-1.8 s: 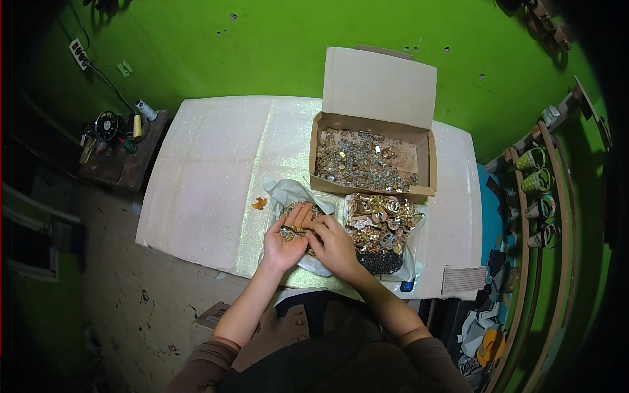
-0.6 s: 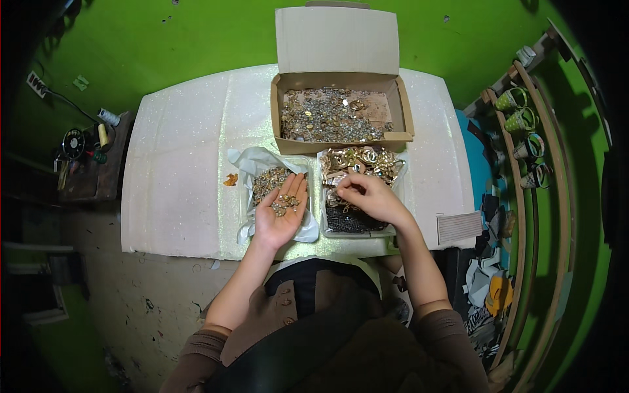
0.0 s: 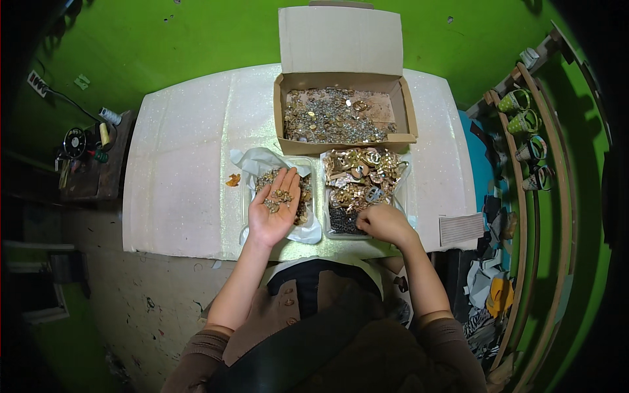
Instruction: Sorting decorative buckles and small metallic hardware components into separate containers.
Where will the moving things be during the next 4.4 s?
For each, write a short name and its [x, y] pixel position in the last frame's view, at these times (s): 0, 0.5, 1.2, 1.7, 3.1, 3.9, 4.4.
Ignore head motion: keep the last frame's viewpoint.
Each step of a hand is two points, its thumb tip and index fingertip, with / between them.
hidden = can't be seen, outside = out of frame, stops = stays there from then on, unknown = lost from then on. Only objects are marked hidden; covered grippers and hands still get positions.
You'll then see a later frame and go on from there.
handful of small metal ornaments: [277, 200] [250, 197] [260, 203] hidden [267, 197] hidden hidden
left hand: [267, 183]/[282, 168] [240, 182]/[253, 164] [250, 190]/[264, 173] unknown
right hand: [360, 223]/[360, 225] [325, 206]/[323, 201] [283, 198]/[285, 191] [297, 186]/[294, 191] [295, 193]/[290, 186] [312, 189]/[315, 180] [310, 172]/[315, 169]

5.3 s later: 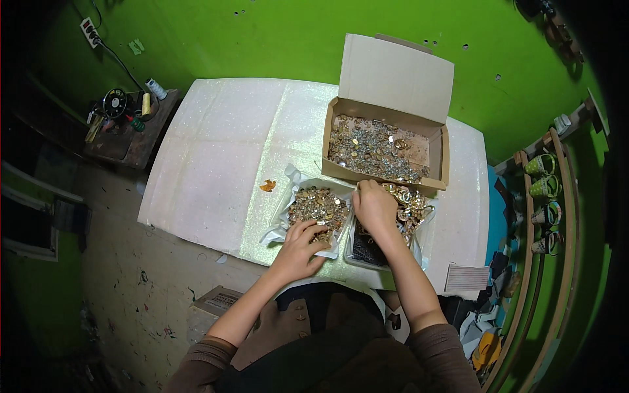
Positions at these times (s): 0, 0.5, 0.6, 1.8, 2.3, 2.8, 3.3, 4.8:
left hand: [322, 257]/[326, 247] [320, 256]/[325, 248] [321, 255]/[325, 247] [320, 257]/[323, 250] [316, 255]/[319, 249] [324, 200]/[333, 194] [309, 189]/[315, 185] [320, 191]/[324, 189]
right hand: [355, 192]/[361, 194] [344, 228]/[347, 223] [344, 226]/[346, 223] [341, 221]/[342, 217] [343, 229]/[345, 231] [333, 247]/[335, 247] [340, 251]/[341, 251] [337, 243]/[345, 248]

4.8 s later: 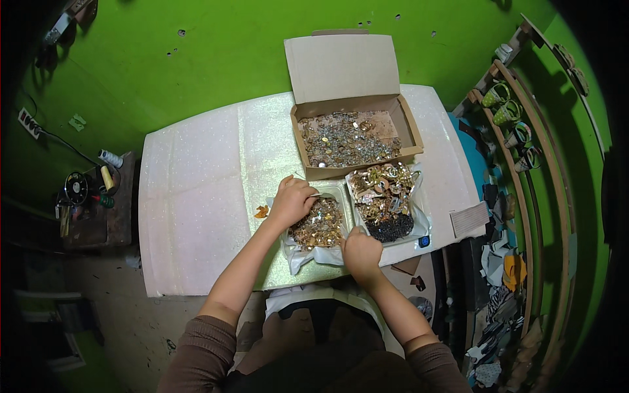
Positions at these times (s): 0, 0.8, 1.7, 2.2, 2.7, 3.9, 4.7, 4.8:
left hand: [311, 199]/[314, 195] [309, 192]/[313, 188] [301, 211]/[306, 203] [289, 256]/[295, 250] [309, 269]/[309, 260] [278, 240]/[279, 236] [290, 265]/[291, 259] [290, 264]/[291, 259]
right hand: [346, 238]/[355, 239] [348, 245]/[353, 251] [354, 235]/[356, 232] [321, 263]/[320, 261] [346, 258]/[346, 252] [332, 235]/[335, 228] [293, 215]/[295, 213] [292, 216]/[294, 215]

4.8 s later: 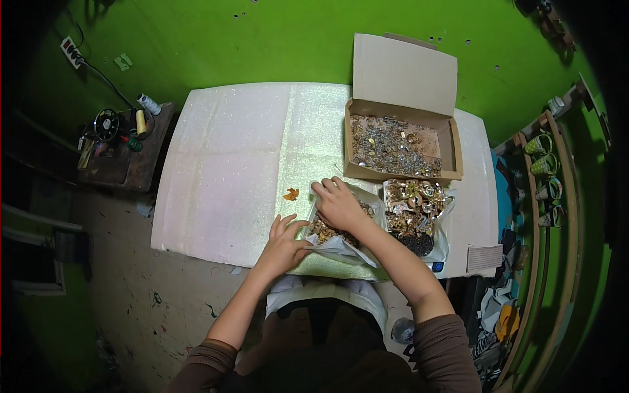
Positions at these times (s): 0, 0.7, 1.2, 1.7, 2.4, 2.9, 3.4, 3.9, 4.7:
left hand: [307, 253]/[310, 248] [285, 234]/[299, 225] [329, 208]/[318, 197] [318, 193]/[312, 189] [310, 243]/[308, 238] [308, 247]/[312, 241] [329, 240]/[336, 226] [346, 240]/[342, 237] [311, 256]/[311, 247]
right hand: [322, 206]/[325, 206] [352, 194]/[352, 183] [369, 204]/[371, 201] [381, 204]/[384, 198] [370, 248]/[378, 251] [356, 262]/[358, 255] [373, 244]/[380, 239] [412, 237]/[413, 231] [363, 284]/[360, 282]

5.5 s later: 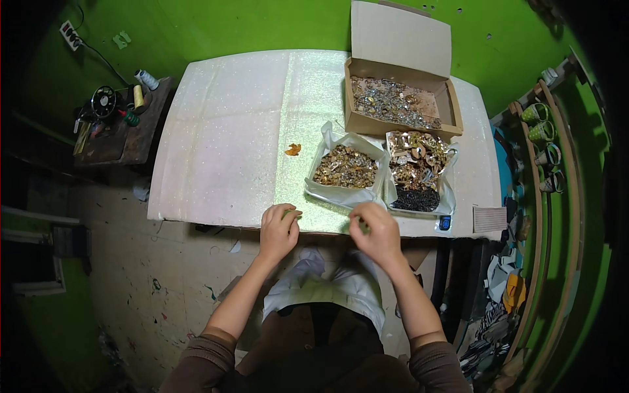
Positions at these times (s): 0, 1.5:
left hand: [295, 222]/[298, 215] [306, 209]/[309, 198]
right hand: [358, 218]/[357, 215] [316, 201]/[315, 193]

